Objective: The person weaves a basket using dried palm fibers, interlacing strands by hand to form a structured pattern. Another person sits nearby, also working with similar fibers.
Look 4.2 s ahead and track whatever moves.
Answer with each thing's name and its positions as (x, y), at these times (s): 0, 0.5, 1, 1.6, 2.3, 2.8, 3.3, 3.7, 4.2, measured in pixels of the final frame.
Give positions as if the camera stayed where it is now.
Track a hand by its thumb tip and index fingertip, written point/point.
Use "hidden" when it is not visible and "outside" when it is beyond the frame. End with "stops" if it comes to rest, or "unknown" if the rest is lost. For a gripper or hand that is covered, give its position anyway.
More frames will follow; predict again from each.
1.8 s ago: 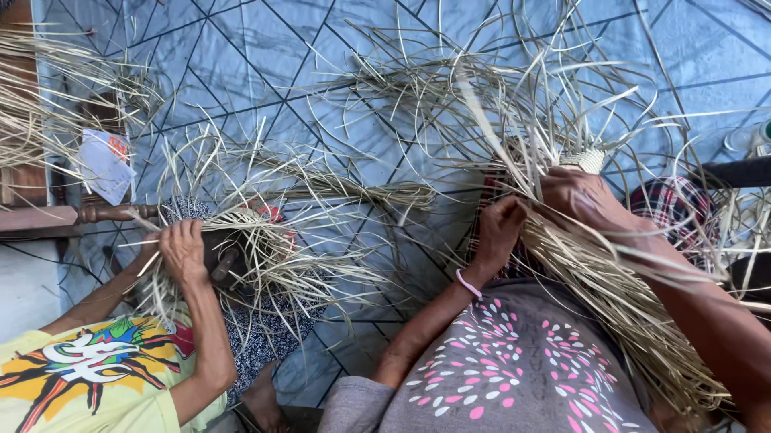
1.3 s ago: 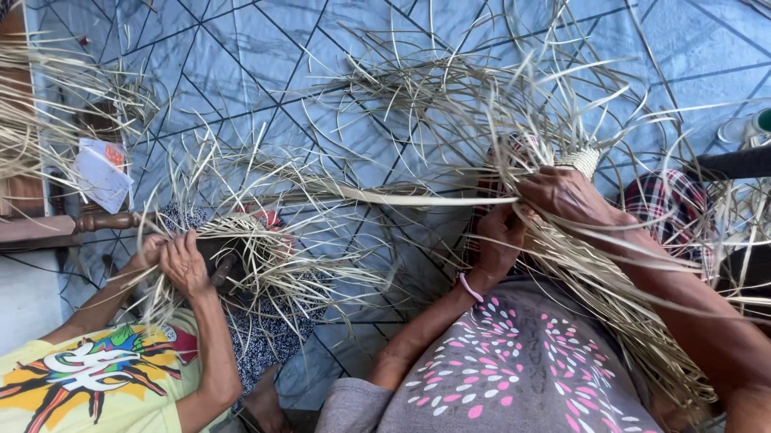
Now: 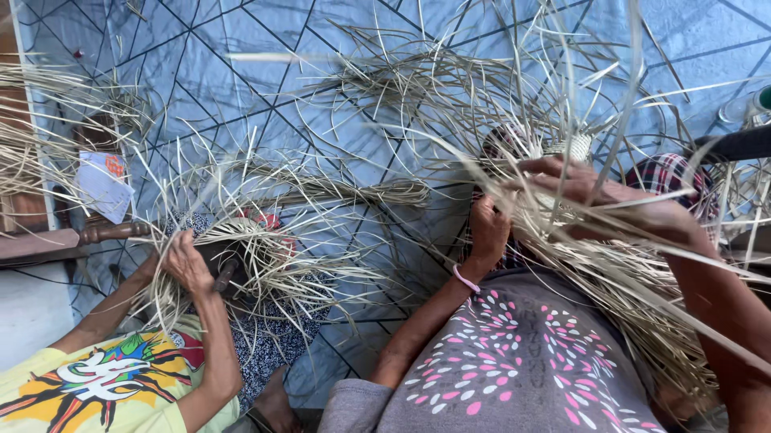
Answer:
right hand: (559, 237)/(518, 193) (530, 186)/(524, 185) (523, 203)/(517, 202) (517, 190)/(517, 191) (536, 197)/(511, 189) (528, 200)/(525, 198) (531, 199)/(537, 203) (522, 186)/(523, 186) (520, 195)/(514, 195)

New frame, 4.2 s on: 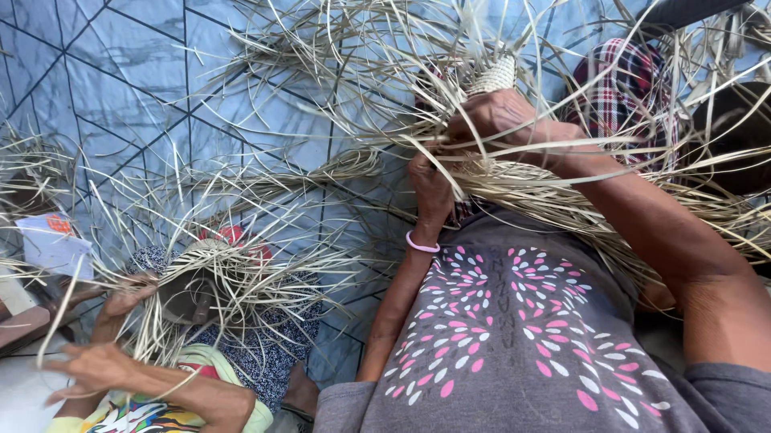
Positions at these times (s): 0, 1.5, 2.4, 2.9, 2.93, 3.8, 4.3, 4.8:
partly woven palm fiber basket: (484, 96) (493, 104) (485, 113) (481, 111) (481, 111) (467, 120) (481, 118) (476, 105)
left hand: (448, 146)/(449, 138) (464, 155)/(464, 143) (453, 153)/(451, 143) (448, 143)/(453, 141) (444, 144)/(448, 141) (414, 123)/(409, 123) (225, 131)/(234, 133) (377, 159)/(386, 151)
right hand: (458, 139)/(453, 141) (446, 140)/(450, 134) (473, 160)/(445, 130) (457, 158)/(460, 151) (464, 165)/(465, 156) (517, 157)/(521, 145) (641, 162)/(714, 108) (583, 126)/(613, 65)

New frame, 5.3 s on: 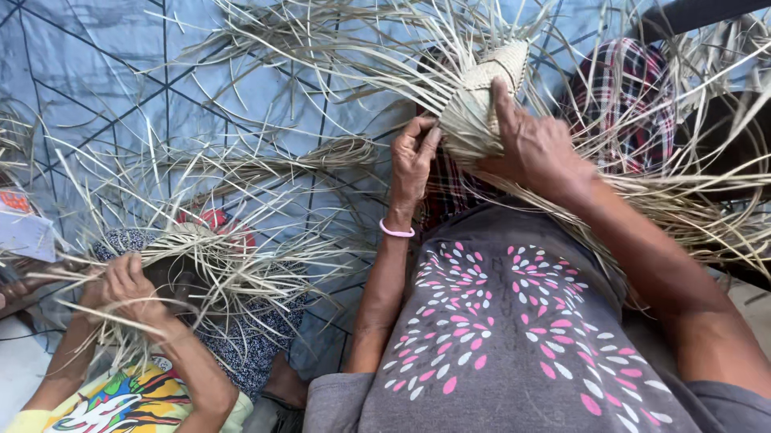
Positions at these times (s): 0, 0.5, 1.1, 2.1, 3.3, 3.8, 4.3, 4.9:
left hand: (438, 129)/(442, 130) (425, 148)/(417, 155) (437, 140)/(435, 143) (425, 157)/(425, 159) (442, 158)/(438, 162) (445, 166)/(445, 160) (444, 148)/(441, 145) (451, 151)/(448, 148)
right hand: (483, 157)/(497, 76) (471, 173)/(498, 101) (469, 177)/(495, 103) (449, 132)/(447, 149) (443, 142)/(448, 151) (455, 131)/(448, 142) stops

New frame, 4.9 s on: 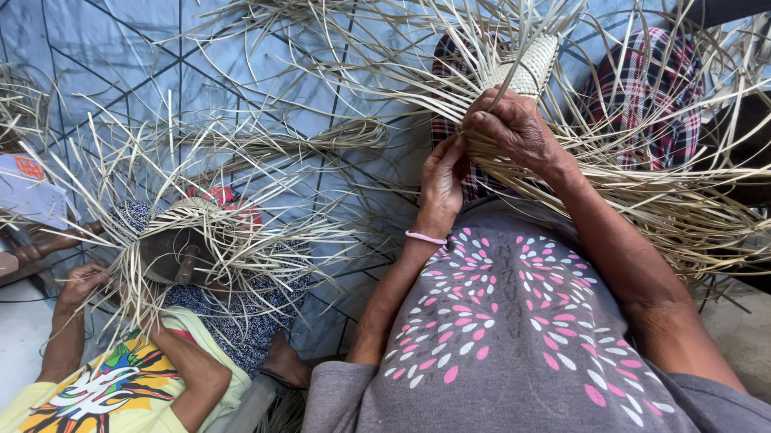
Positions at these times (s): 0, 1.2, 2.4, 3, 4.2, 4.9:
partly woven palm fiber basket: (518, 82) (518, 92) (491, 111) (454, 96) (471, 131) (452, 97)
left hand: (465, 137)/(463, 134) (469, 129)/(475, 136) (447, 127)/(455, 122) (402, 100)/(408, 96) (416, 104)/(432, 103) (397, 85)/(400, 81)
right hand: (470, 114)/(465, 126) (478, 181)/(479, 172) (475, 177)/(514, 93) (591, 219)/(605, 186) (568, 315)/(613, 319) unknown

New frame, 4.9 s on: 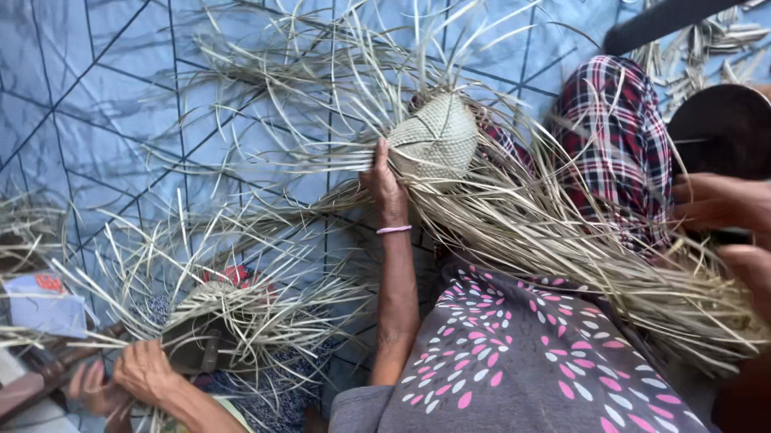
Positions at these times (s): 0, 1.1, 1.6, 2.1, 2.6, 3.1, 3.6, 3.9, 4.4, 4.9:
partly woven palm fiber basket: (434, 141) (471, 127) (433, 115) (433, 114) (451, 103) (454, 88) (493, 115) (503, 78) (482, 61) (491, 70)
left hand: (382, 141)/(384, 137) (454, 155)/(427, 145) (399, 141)/(385, 145) (405, 146)/(388, 140) (385, 228)/(374, 226) (381, 226)/(360, 226) (365, 186)/(346, 180) (334, 198)/(321, 186) (345, 208)/(339, 192) (373, 141)/(382, 131)

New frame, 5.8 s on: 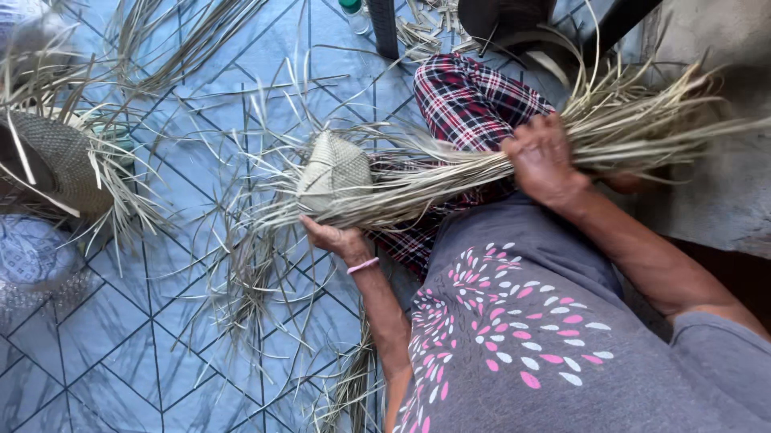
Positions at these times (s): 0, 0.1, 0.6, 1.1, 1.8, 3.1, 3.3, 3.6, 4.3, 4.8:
partly woven palm fiber basket: (334, 178) (338, 181) (369, 176) (376, 184) (369, 190) (374, 188) (373, 188) (371, 190) (365, 203) (366, 186)
left hand: (299, 213)/(308, 205) (302, 214)/(314, 205) (346, 215)/(354, 210) (364, 224)/(362, 216) (389, 231)/(368, 220) (374, 222)/(375, 211) (370, 222)/(368, 211) (371, 223)/(358, 211) (364, 237)/(359, 222) (367, 222)/(355, 216)
right hand: (518, 159)/(515, 156) (528, 149)/(526, 146) (571, 126)/(557, 93) unknown

